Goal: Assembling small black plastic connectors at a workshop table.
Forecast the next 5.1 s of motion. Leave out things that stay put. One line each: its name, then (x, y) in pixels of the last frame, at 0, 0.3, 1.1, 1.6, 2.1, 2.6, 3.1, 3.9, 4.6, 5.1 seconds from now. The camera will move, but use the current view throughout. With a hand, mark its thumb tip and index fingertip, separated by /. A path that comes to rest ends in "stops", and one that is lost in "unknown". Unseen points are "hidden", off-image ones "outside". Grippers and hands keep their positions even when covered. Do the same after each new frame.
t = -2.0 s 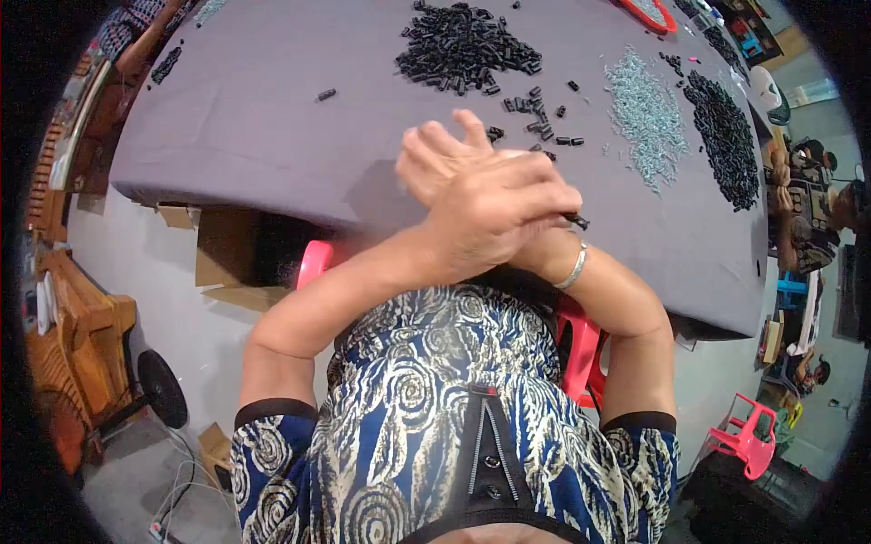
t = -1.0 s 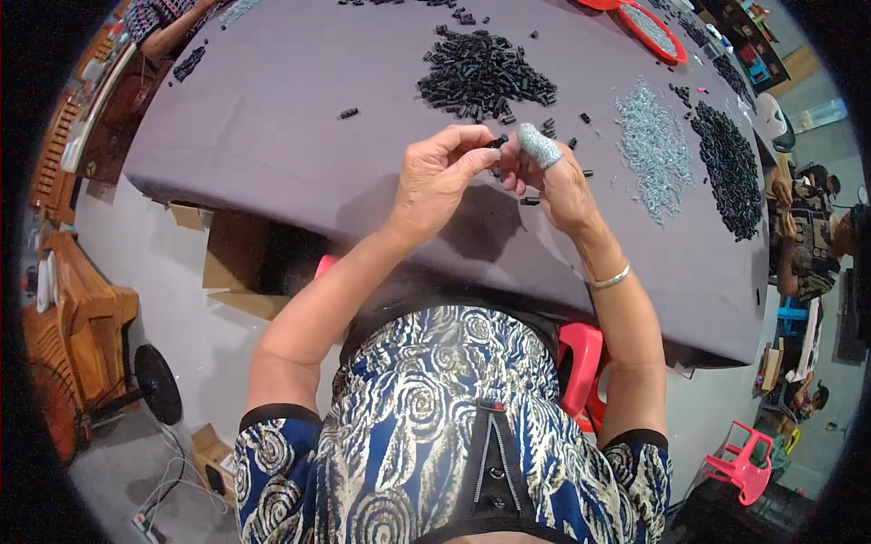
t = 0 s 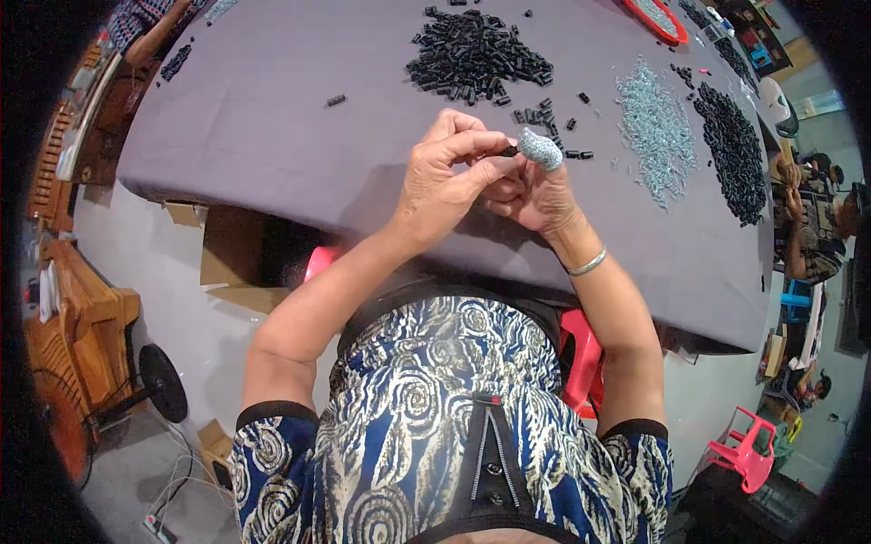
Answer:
small black plastic connector: (509, 151) (506, 153) (323, 114) (316, 119) (309, 124) stops
small black plastic connector: hidden hidden hidden hidden hidden (490, 139) (481, 143) (420, 154) (397, 172) (383, 183)
left hand: (509, 167)/(511, 145) (503, 168)/(503, 150) (324, 119)/(320, 112) (353, 118)/(353, 105) (428, 133)/(430, 119) (476, 155)/(472, 126) (475, 156)/(472, 133) (412, 147)/(416, 143) (349, 180)/(356, 164) (372, 193)/(371, 183)
right hand: (533, 133)/(493, 158) (526, 137)/(491, 165) (411, 242)/(451, 232) (528, 119)/(521, 107) (511, 116)/(504, 105) (501, 130)/(501, 127) (502, 133)/(494, 137) (423, 172)/(431, 148) (368, 176)/(369, 174) (419, 154)/(416, 155)

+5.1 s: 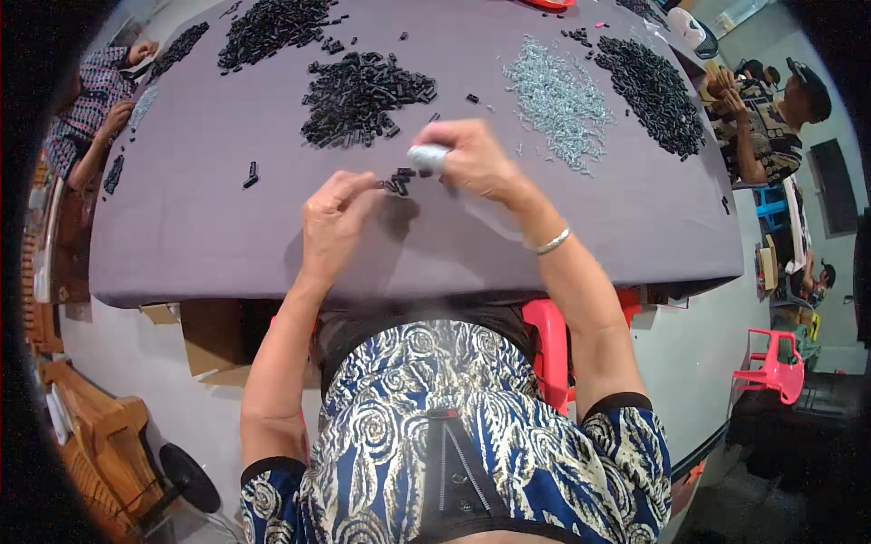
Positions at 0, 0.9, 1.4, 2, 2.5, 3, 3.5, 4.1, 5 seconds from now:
small black plastic connector: (382, 184) (411, 160) (452, 171) (445, 168) (443, 169) (410, 145) (409, 146) (390, 129) (415, 145)
left hand: (371, 193)/(371, 183) (406, 172)/(409, 166) (445, 177)/(448, 171) (438, 175)/(443, 167) (437, 175)/(442, 168) (410, 150)/(411, 144) (410, 151)/(410, 145) (390, 135)/(392, 128) (413, 151)/(414, 140)
right hand: (419, 154)/(416, 155) (520, 127)/(522, 132) (477, 147)/(477, 147) (453, 161)/(458, 162) (455, 166)/(455, 165) (479, 161)/(480, 159) (512, 164)/(509, 154) (448, 118)/(450, 107) (452, 167)/(456, 161)

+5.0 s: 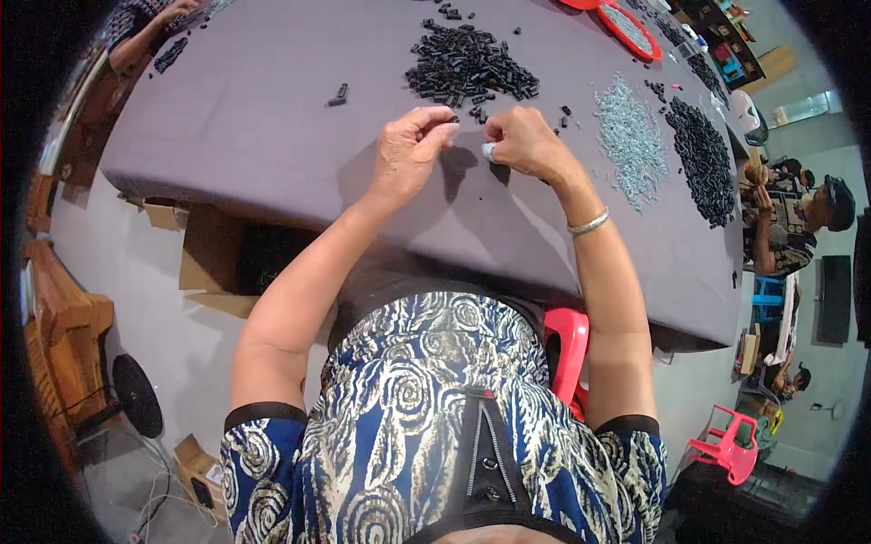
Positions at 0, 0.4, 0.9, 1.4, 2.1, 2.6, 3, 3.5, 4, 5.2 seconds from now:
small black plastic connector: (453, 120) (471, 134) (476, 139) (469, 138) (466, 137) (482, 132) (494, 137) (499, 147) (438, 103) (350, 94)
left hand: (451, 126)/(452, 114) (470, 143)/(473, 133) (473, 149)/(474, 138) (466, 147)/(470, 137) (465, 148)/(471, 140) (475, 143)/(479, 137) (483, 150)/(487, 133) (495, 165)/(501, 145) (433, 113)/(436, 102) (431, 119)/(435, 113)
right hand: (491, 146)/(495, 139) (496, 126)/(489, 124) (492, 133)/(484, 128) (479, 140)/(475, 133) (480, 133)/(478, 133) (529, 101)/(497, 133) (519, 119)/(477, 157) (517, 136)/(491, 164) (489, 125)/(488, 154) (523, 125)/(505, 115)

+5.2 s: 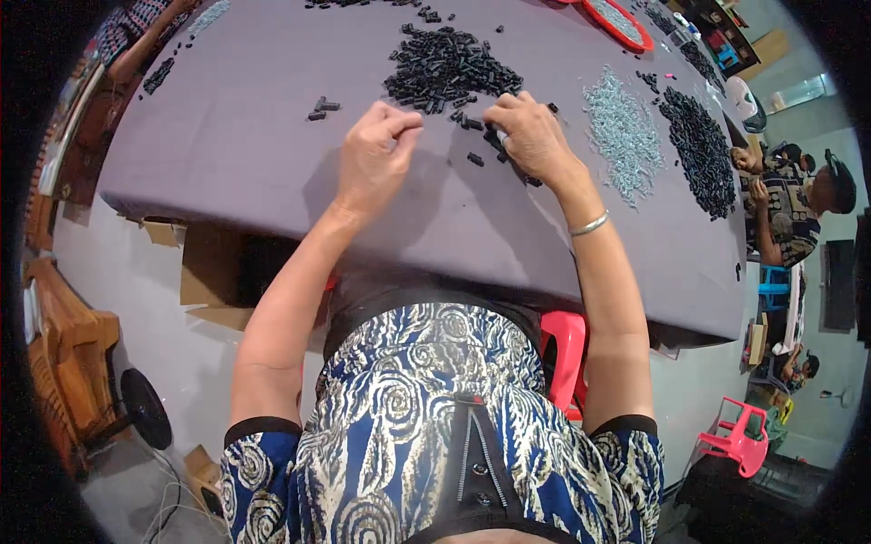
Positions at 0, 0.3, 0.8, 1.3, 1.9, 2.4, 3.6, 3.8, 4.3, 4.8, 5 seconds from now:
short black plastic connector piece: hidden hidden hidden (531, 221) (531, 221) (554, 253) hidden hidden hidden hidden hidden
right hand: (511, 126)/(492, 117) (510, 132)/(499, 122) (493, 134)/(493, 122) (482, 125)/(479, 114) (544, 140)/(542, 129) (562, 268)/(578, 255) (558, 149)/(554, 141) (558, 145)/(553, 129) (571, 141)/(570, 129) (554, 138)/(547, 120) (566, 132)/(559, 107)

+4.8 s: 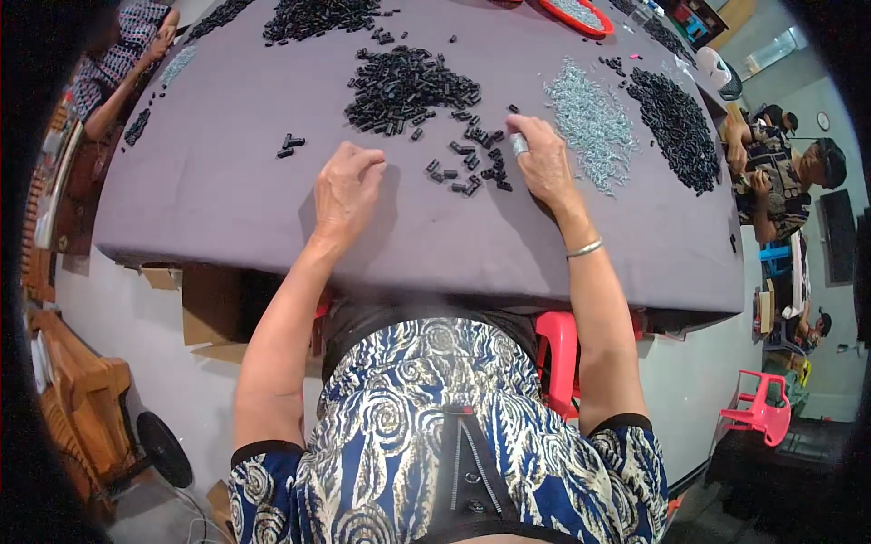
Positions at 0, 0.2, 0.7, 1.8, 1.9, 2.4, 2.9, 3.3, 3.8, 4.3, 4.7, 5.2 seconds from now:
small black plastic connector: hidden hidden hidden hidden hidden hidden hidden hidden (506, 136) (448, 178) (444, 183) (438, 174)
left hand: (379, 165)/(379, 159) (380, 164)/(380, 158) (380, 163)/(380, 157) (383, 164)/(381, 157) (383, 164)/(381, 157) (382, 165)/(383, 157) (381, 165)/(382, 159) (380, 156)/(379, 148) (407, 165)/(401, 186) (445, 191)/(445, 163) (437, 192)/(438, 178) (431, 183)/(434, 172)
right hand: (521, 139)/(511, 122) (532, 131)/(520, 108) (486, 117)/(473, 107) (501, 143)/(498, 134) (500, 128)/(498, 118) (482, 113)/(484, 106) (528, 128)/(522, 120) (522, 139)/(516, 127) (513, 138)/(513, 131) (456, 179)/(457, 177) (450, 179)/(449, 181) (505, 129)/(498, 126)

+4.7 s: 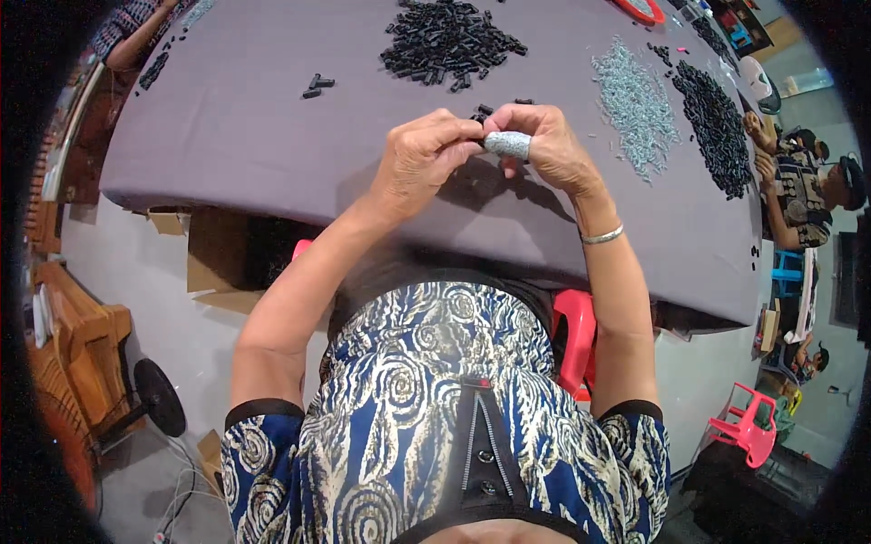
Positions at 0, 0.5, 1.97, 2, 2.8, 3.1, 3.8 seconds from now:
small black plastic connector: (483, 140) (477, 130) (476, 137) (478, 136) (477, 138) (462, 122) (466, 126)
left hand: (474, 149)/(478, 134) (469, 139)/(474, 127) (470, 148)/(471, 138) (472, 150)/(474, 139) (472, 151)/(474, 139) (458, 129)/(461, 120) (461, 131)/(465, 121)
right hand: (490, 137)/(488, 139) (553, 94)/(545, 90) (548, 130)/(551, 130) (539, 131)/(543, 133) (487, 138)/(493, 144) (561, 89)/(557, 82) (515, 89)/(508, 76)

